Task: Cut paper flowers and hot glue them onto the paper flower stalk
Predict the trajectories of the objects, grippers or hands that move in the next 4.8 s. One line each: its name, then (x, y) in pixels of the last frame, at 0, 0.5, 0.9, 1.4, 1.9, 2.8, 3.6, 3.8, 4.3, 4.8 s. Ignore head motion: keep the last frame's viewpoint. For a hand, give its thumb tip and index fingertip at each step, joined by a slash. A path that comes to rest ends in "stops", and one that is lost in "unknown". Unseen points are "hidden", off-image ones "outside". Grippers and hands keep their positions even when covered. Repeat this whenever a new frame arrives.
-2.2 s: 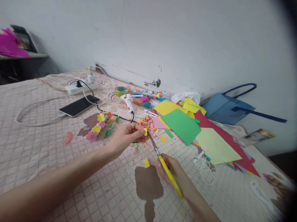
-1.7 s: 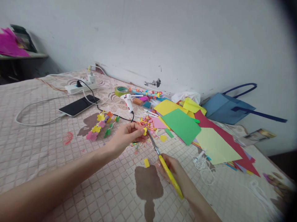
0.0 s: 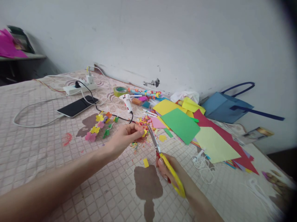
yellow-handled scissors: (159, 154) (159, 155) (159, 156) (159, 156) (158, 156) (167, 145) (168, 145) (168, 145) (158, 154) (158, 155)
yellow paper flower cutout: (145, 133) (145, 132) (145, 132) (145, 133) (145, 132) (153, 150) (153, 154) (153, 150) (146, 133) (145, 131)
left hand: (146, 131)/(142, 134) (147, 133)/(143, 136) (147, 132)/(142, 135) (147, 133)/(142, 135) (146, 133)/(142, 135) (154, 149)/(151, 152) (154, 152)/(150, 155) (154, 149)/(149, 152) (147, 132)/(143, 135) (145, 130)/(142, 134)
right hand: (157, 159)/(160, 169) (154, 159)/(160, 169) (152, 162)/(160, 170) (151, 162)/(159, 170) (151, 162)/(159, 169) (155, 155)/(155, 154) (157, 154)/(157, 152) (158, 151)/(157, 156) (153, 157)/(159, 168) unknown

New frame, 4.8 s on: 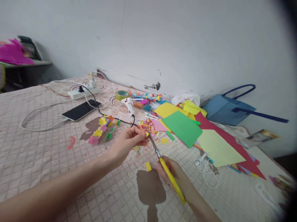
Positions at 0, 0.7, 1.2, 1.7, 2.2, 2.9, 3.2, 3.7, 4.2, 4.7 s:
yellow-handled scissors: (160, 158) (160, 160) (161, 159) (165, 154) (168, 150) (164, 153) (169, 150) (170, 148) (172, 148) (169, 149)
yellow paper flower cutout: (147, 134) (147, 134) (146, 134) (146, 132) (153, 156) (154, 160) stops
left hand: (147, 133)/(145, 137) (148, 134)/(144, 136) (147, 134)/(145, 137) (146, 132)/(143, 134) (156, 159)/(154, 153) (157, 157)/(153, 156) (157, 158)/(153, 154) (155, 163)/(155, 154) (156, 164)/(156, 155) (157, 159)/(155, 160)

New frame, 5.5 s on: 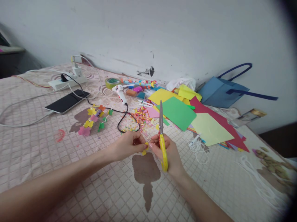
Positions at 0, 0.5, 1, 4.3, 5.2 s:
yellow-handled scissors: (161, 135) (162, 135) (154, 144) stops
yellow paper flower cutout: (147, 145) (144, 138) (137, 124) stops
left hand: (150, 147)/(146, 150) (147, 136)/(143, 138) (141, 123)/(136, 126) stops
right hand: (149, 144)/(152, 140) (152, 141)/(154, 143) (148, 150)/(155, 157) (149, 149)/(159, 158) (152, 146)/(160, 158)

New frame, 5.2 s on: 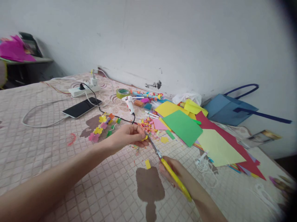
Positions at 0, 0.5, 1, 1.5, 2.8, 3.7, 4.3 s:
yellow-handled scissors: (162, 160) (162, 160) (163, 157) (165, 153) (168, 148) stops
yellow paper flower cutout: (145, 138) (145, 138) (144, 135) (133, 132) stops
small folded yellow paper piece: (148, 165) (148, 165) (148, 165) (148, 165) (153, 159) (156, 156) (154, 159)
left hand: (149, 137)/(144, 137) (149, 137)/(144, 137) (147, 134)/(143, 135) (132, 132)/(132, 133) (150, 159)/(150, 160) (159, 160)/(153, 160) (157, 158)/(150, 161)
right hand: (160, 160)/(166, 174) (162, 160)/(166, 175) (161, 160)/(166, 170) (159, 160)/(166, 165) (160, 155)/(166, 160) (154, 156)/(159, 155) (155, 155)/(159, 153)

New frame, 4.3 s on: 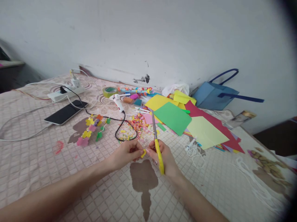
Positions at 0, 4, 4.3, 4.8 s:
yellow-handled scissors: (156, 140) hidden (150, 151) (151, 152)
small folded yellow paper piece: (144, 154) (130, 129) stops
left hand: (147, 152)/(142, 155) (132, 127)/(130, 130) stops

